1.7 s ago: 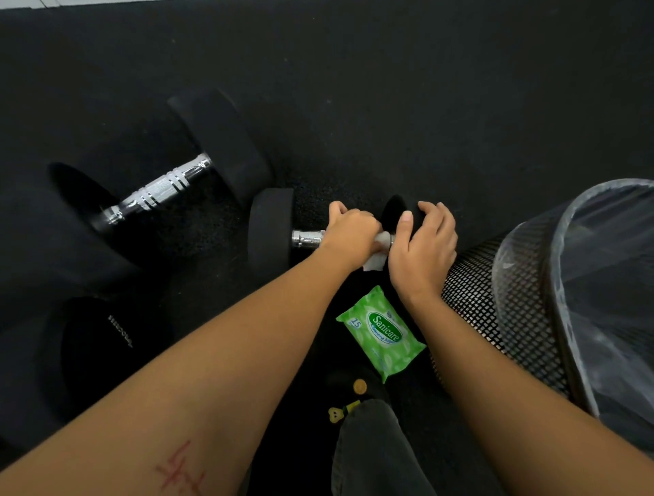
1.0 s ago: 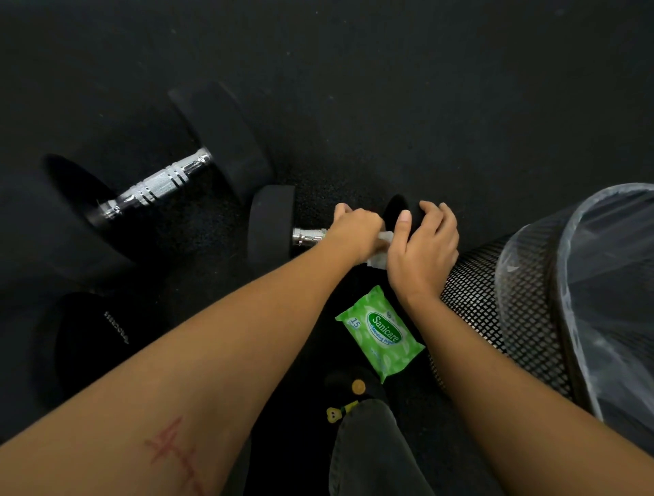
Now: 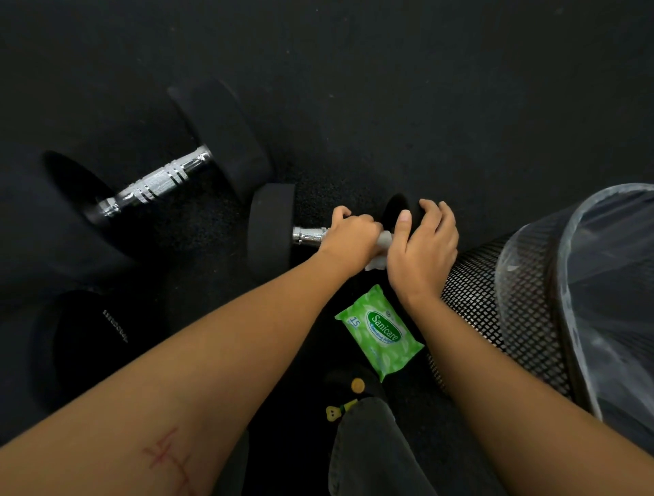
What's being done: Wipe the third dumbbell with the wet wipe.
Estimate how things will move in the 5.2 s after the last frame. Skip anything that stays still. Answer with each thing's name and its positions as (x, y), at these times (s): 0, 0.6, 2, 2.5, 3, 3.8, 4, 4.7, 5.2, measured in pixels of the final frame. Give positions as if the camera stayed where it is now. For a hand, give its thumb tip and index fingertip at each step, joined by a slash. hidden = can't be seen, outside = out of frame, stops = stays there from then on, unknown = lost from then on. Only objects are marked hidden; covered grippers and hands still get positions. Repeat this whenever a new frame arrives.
white wet wipe: (379, 252) (380, 253) (368, 246) (351, 247) (354, 249) (328, 205) (332, 198) (312, 221) (314, 225)
left hand: (380, 237)/(377, 236) (377, 237)/(380, 233) (339, 256)/(348, 239) (351, 242)/(337, 229) (350, 242)/(340, 230) (328, 202)/(333, 178) (322, 233)/(310, 181) (311, 288)/(303, 182) (301, 292)/(302, 181)
right hand: (407, 214)/(425, 202) (406, 213)/(428, 194) (406, 215)/(428, 195) (406, 215)/(428, 196) (406, 215)/(428, 195) (323, 184)/(316, 199) (341, 197)/(334, 195) (325, 248)/(317, 223) (330, 251)/(320, 216)

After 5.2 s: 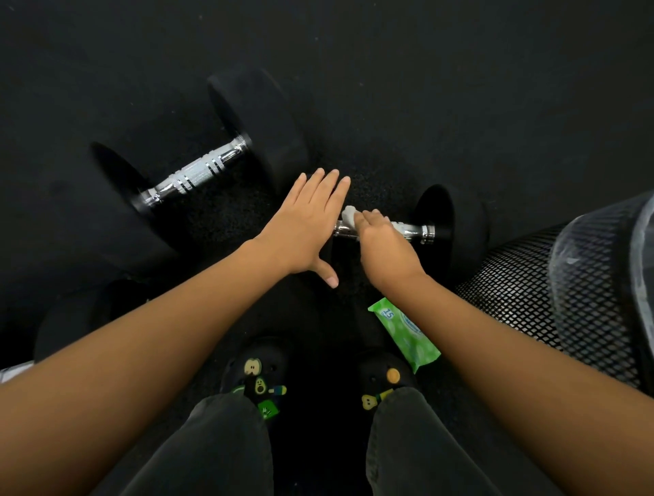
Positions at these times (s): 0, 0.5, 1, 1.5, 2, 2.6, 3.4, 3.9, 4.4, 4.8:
white wet wipe: (350, 217) (359, 220) (384, 208) (390, 218) (382, 215) (375, 219) (373, 245) (356, 286) (345, 243) (347, 248)
right hand: (368, 243)/(356, 208) (379, 234)/(368, 215) (393, 217)/(383, 219) (349, 225)/(337, 208) (350, 227)/(339, 217) (351, 242)/(334, 212) (397, 282)/(379, 239) (366, 298)/(355, 278) (344, 249)/(343, 227) (341, 258)/(336, 236)

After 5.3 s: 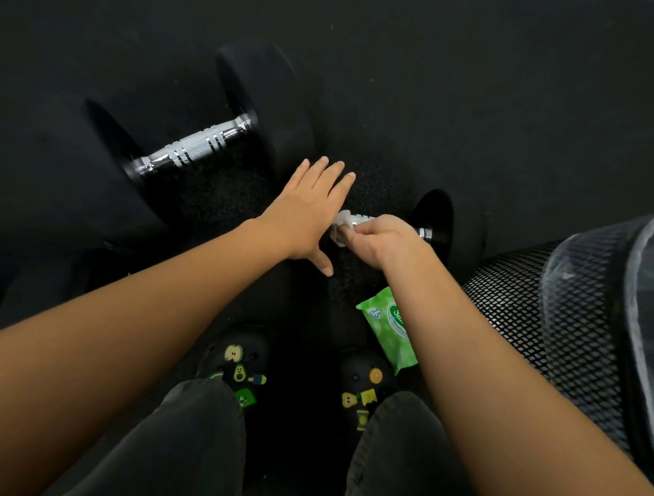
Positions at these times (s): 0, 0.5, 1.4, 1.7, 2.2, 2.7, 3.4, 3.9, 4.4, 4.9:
white wet wipe: (342, 225) (379, 203) (391, 258) (391, 244) (383, 243) (374, 241) (392, 240) (374, 238) (354, 228) (345, 217)
left hand: (335, 270)/(350, 165) (335, 272)/(351, 158) (335, 272)/(352, 160) (336, 272)/(353, 161) (336, 272)/(355, 160) (336, 273)/(355, 161) (336, 273)/(355, 162) (334, 266)/(355, 162) (334, 230)/(355, 159) (336, 265)/(355, 163)
right hand: (343, 228)/(369, 257) (398, 201)/(393, 190) (391, 271)/(389, 259) (390, 249)/(396, 235) (406, 254)/(394, 248) (388, 244)/(387, 231) (389, 232)/(397, 235) (362, 240)/(391, 229) (343, 234)/(341, 226) (332, 233)/(321, 235)

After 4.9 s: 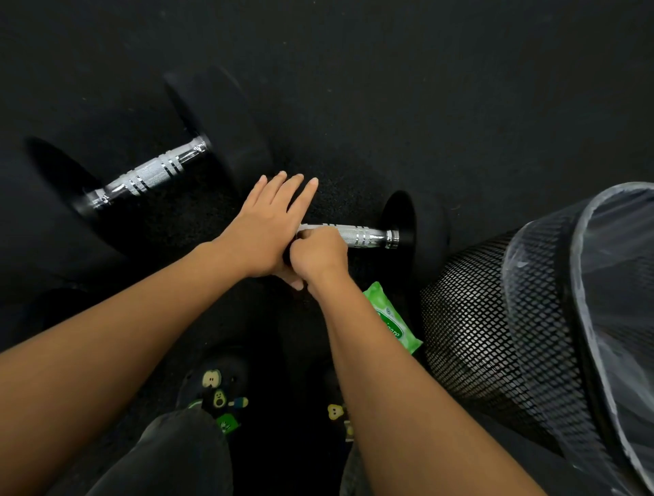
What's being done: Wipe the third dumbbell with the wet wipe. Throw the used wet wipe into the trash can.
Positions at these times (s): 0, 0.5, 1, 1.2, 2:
white wet wipe: (310, 228) (309, 208) (313, 255) (335, 255) outside
left hand: (306, 277)/(313, 174) (305, 287)/(311, 172) (314, 278)/(319, 189) (327, 253)/(334, 228) outside
right hand: (298, 246)/(288, 249) (306, 232)/(297, 225) (326, 255)/(300, 234) (344, 246)/(311, 236) outside

